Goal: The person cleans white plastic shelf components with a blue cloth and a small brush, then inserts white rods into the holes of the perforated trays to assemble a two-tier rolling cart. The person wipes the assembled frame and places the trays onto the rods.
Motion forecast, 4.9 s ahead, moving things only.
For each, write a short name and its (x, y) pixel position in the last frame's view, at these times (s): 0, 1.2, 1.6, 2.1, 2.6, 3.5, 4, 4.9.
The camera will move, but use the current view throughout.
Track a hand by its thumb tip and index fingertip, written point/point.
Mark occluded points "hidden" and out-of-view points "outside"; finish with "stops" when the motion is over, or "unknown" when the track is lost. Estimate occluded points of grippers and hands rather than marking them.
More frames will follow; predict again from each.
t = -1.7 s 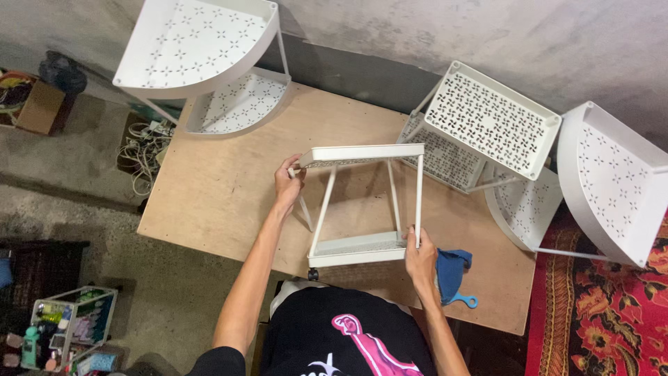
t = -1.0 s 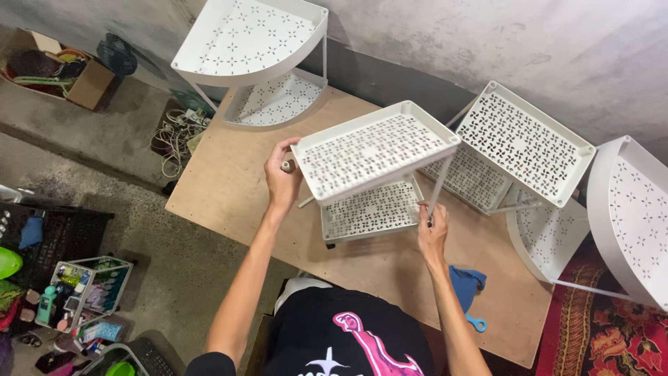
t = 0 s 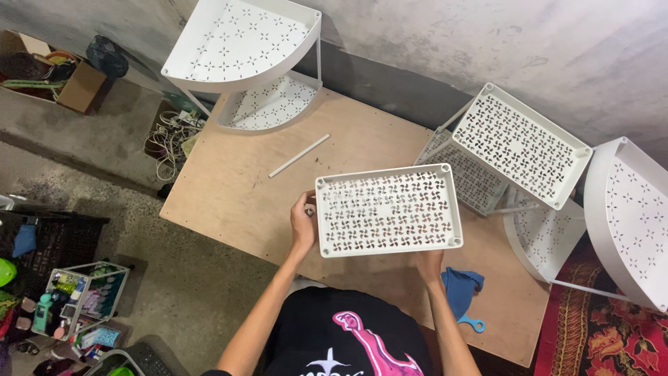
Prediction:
white perforated rectangular tray: (387, 210) (391, 208) (315, 171) (275, 197) (277, 201) (280, 210) (274, 201) (274, 201)
white plastic rod: (300, 156) (300, 156) (300, 156) (300, 156) (300, 156) (294, 153) (337, 144) (357, 241)
white plastic rod: (309, 212) hidden hidden (282, 267) (284, 279) (275, 283) (269, 286) (302, 262)
left hand: (323, 205)/(319, 193) (322, 191)/(336, 195) (258, 186)/(268, 186) (243, 231)/(252, 229) (247, 233)/(258, 237) (252, 251)/(255, 251) (270, 233)/(272, 236) (339, 248)/(339, 231)
right hand: (417, 238)/(418, 230) (425, 240)/(429, 228) (433, 238)/(462, 219) (380, 250)/(380, 242) (313, 190)/(307, 184) (288, 159)/(277, 154) (332, 143)/(337, 133) (358, 238)/(355, 241)

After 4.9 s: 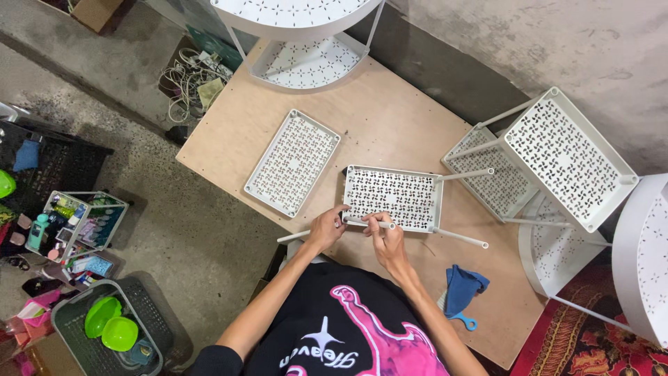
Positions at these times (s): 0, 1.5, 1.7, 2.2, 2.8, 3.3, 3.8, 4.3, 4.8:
white perforated tray with wheels and posts: (391, 198) (386, 197) (384, 199) (356, 186) (357, 184) (354, 185) (354, 185) (362, 182) (362, 182)
white plastic rod: (372, 222) (345, 234) (347, 244) (355, 246) (366, 250) (377, 244) stops
white plastic rod: (305, 233) (300, 234) (302, 238) (304, 241) (313, 240) (341, 250) (348, 239) (332, 222) (330, 222)
left hand: (345, 227)/(348, 209) (346, 231)/(344, 226) (352, 238)/(342, 236) (348, 242)/(350, 234) (357, 241)/(358, 236) (364, 248)/(349, 252) (339, 241)/(336, 227) (324, 223)/(324, 207) (322, 221)/(322, 208)
right hand: (371, 220)/(367, 222) (344, 238)/(342, 230) (349, 246)/(342, 241) (359, 249)/(351, 243) (374, 253)/(363, 248) (372, 278)/(374, 260) (350, 243)/(344, 238) (330, 224)/(329, 219) (331, 225)/(328, 219)

